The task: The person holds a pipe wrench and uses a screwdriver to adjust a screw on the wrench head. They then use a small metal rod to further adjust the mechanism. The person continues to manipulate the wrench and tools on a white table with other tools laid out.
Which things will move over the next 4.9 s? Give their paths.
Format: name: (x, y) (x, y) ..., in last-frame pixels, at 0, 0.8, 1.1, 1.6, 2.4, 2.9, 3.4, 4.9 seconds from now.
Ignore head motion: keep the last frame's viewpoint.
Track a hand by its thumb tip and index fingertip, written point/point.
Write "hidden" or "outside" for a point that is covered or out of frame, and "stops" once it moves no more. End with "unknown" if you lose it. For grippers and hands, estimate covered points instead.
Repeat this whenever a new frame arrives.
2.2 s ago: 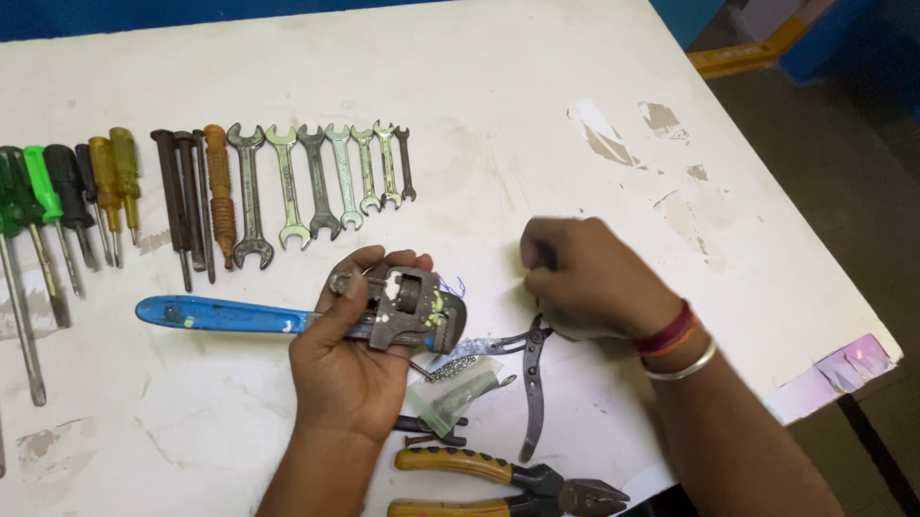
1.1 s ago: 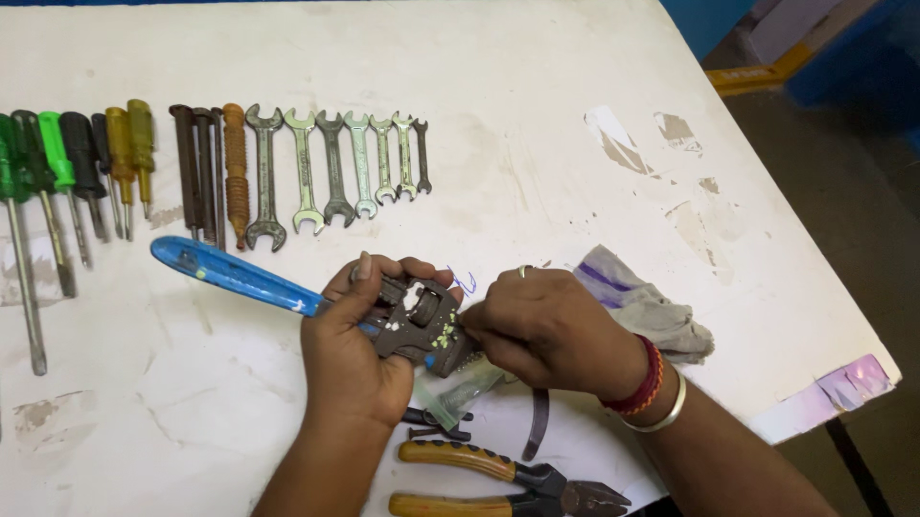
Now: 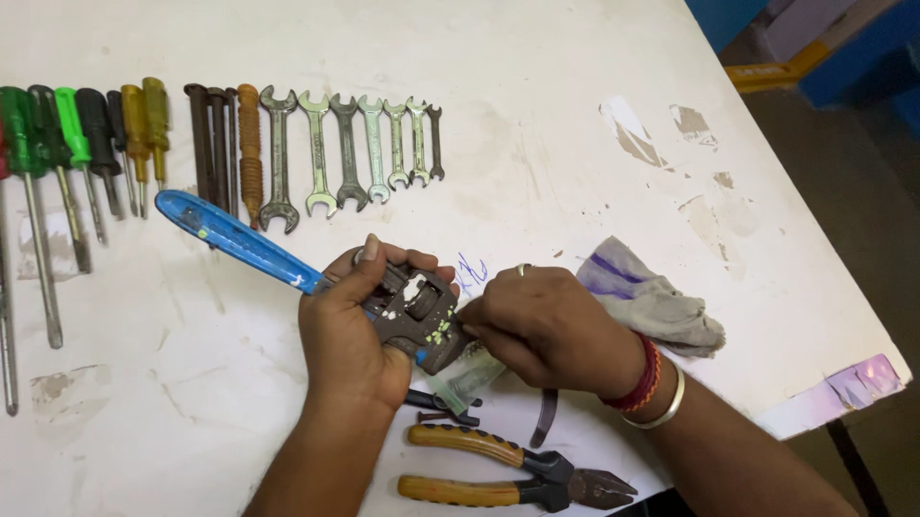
blue-handled pipe wrench: (328, 286) (342, 285) (348, 283) (344, 283) (347, 284) (333, 285) (331, 284) (302, 294)
small thin metal rod: (463, 317) (472, 320) (477, 323) (477, 324) (477, 324) (488, 280) (469, 313) (447, 313)
left hand: (370, 240)/(395, 254) (390, 245)/(409, 259) (397, 244)/(423, 263) (394, 245)/(415, 262) (396, 245)/(419, 264) (382, 244)/(407, 261) (377, 244)/(400, 258) (336, 243)/(366, 254)
right hand: (472, 335)/(469, 326) (479, 334)/(483, 327) (483, 329)/(490, 321) (477, 338)/(482, 333) (480, 331)/(481, 326) (504, 293)/(495, 280) (480, 312)/(476, 308) (461, 328)/(463, 321)

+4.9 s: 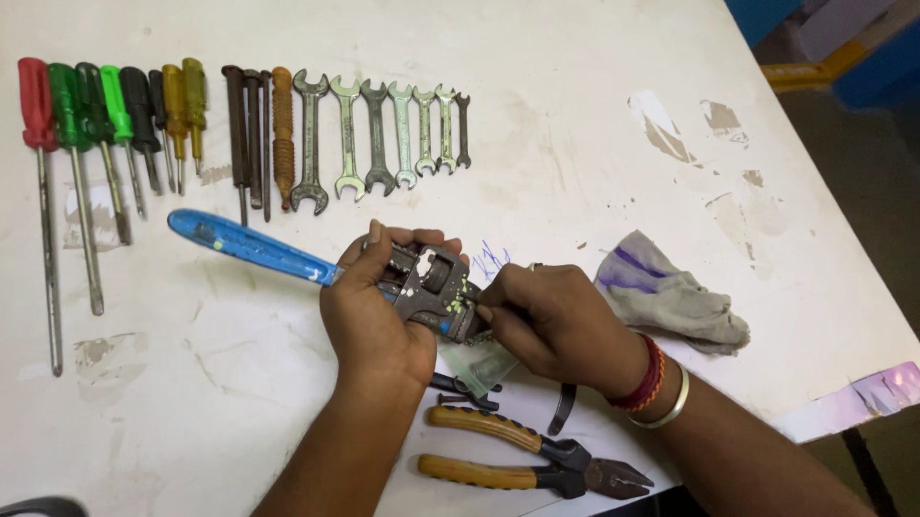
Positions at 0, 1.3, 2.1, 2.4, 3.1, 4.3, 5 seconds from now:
blue-handled pipe wrench: (339, 277) (335, 282) (331, 284) (334, 281) (334, 277) (335, 270) (364, 239)
small thin metal rod: (477, 300) (476, 304) (471, 303) (473, 291) (502, 243) (491, 258) (471, 286)
left hand: (372, 230)/(401, 241) (369, 229)/(394, 240) (366, 231)/(393, 242) (371, 228)/(398, 241) (380, 231)/(406, 245) (377, 224)/(402, 236) (425, 222)/(431, 233)
right hand: (491, 316)/(493, 309) (488, 316)/(492, 312) (481, 319)/(484, 311) (487, 308)/(489, 303) (497, 262)/(506, 257) (504, 270)/(499, 253) (497, 297)/(486, 294)

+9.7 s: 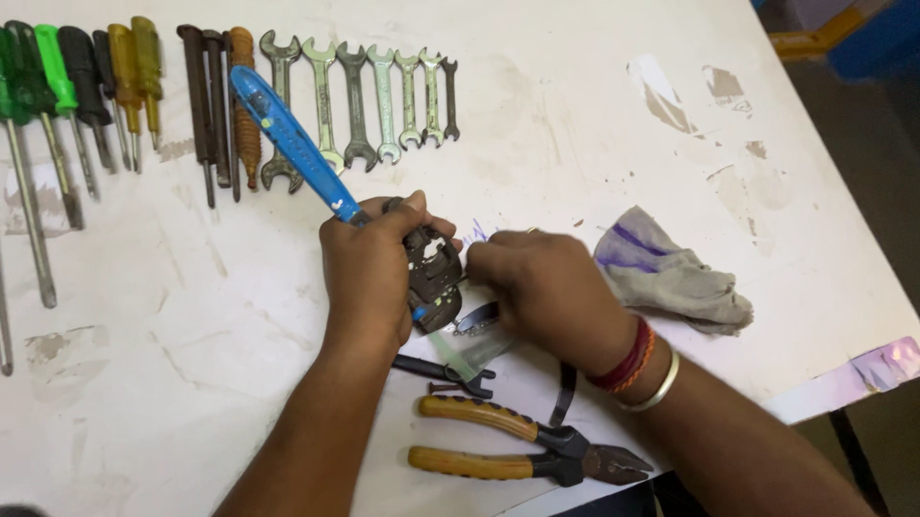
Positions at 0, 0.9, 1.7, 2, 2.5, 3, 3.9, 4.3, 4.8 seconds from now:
small thin metal rod: (466, 279) (454, 252) (468, 271) (454, 252) (439, 266) stops
right hand: (500, 279)/(484, 275) (494, 282)/(465, 267) (495, 275)/(473, 267) (494, 276)/(465, 262) (454, 282)/(457, 278) (459, 276)/(464, 274) (456, 273)/(462, 268) (455, 268)/(458, 263) (454, 273)/(463, 269)

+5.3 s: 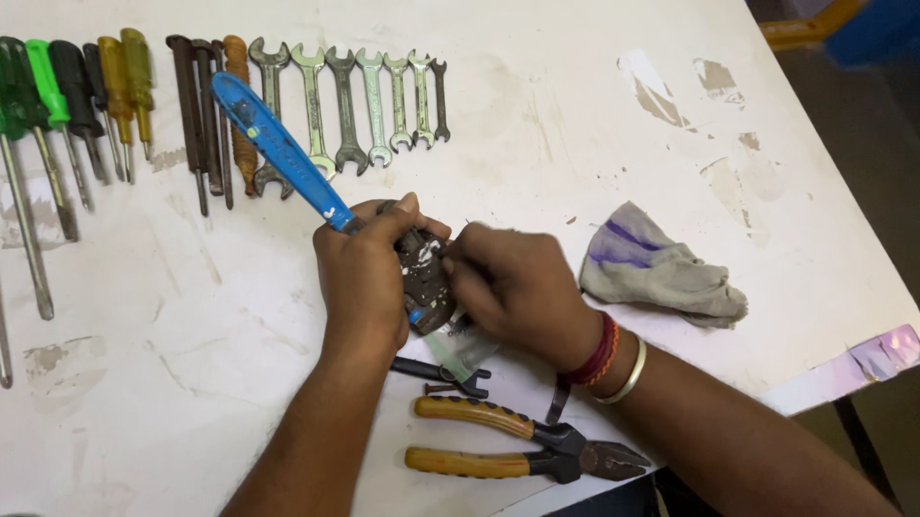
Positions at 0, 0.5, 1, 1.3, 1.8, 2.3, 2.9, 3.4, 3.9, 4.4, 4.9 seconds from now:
right hand: (448, 269)/(456, 268) (445, 284)/(449, 277) (455, 270)/(463, 266) (459, 261)/(469, 260) (455, 267)/(461, 264) (451, 277)/(459, 272) (463, 262)/(468, 259) (475, 261)/(468, 257) (459, 271)/(460, 268) (464, 272)/(467, 270) (470, 272)/(466, 266)

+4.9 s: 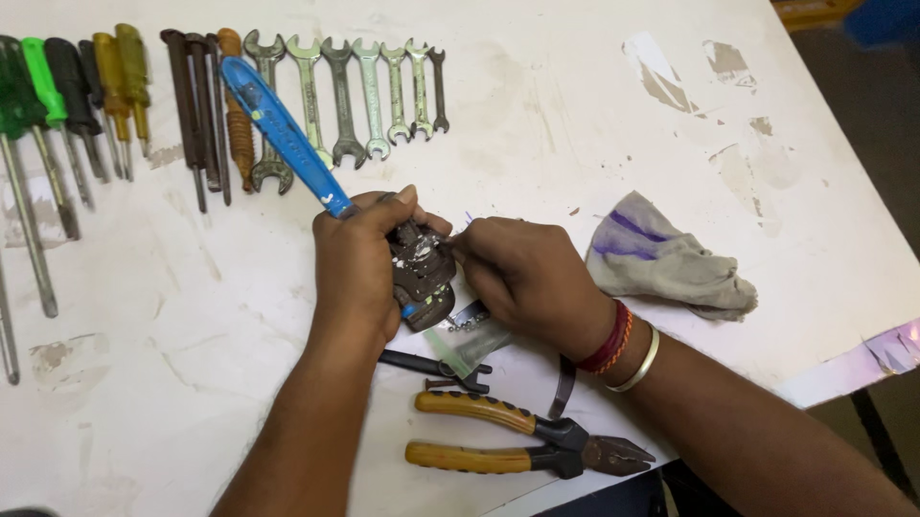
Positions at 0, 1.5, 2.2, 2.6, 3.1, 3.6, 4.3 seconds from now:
blue-handled pipe wrench: (344, 211) (342, 208) (347, 206) (346, 206) (351, 204) (348, 193) (360, 195)
left hand: (407, 189)/(417, 212) (407, 189)/(421, 206) (408, 189)/(422, 209) (408, 188)/(419, 207) (397, 173)/(419, 213) (321, 149)/(423, 223) (293, 168)/(413, 218)
right hand: (468, 260)/(464, 255) (472, 251)/(447, 246) (467, 247)/(447, 243) (472, 240)/(447, 235) (454, 247)/(429, 247) (454, 255)/(439, 251) (454, 244)/(438, 239)

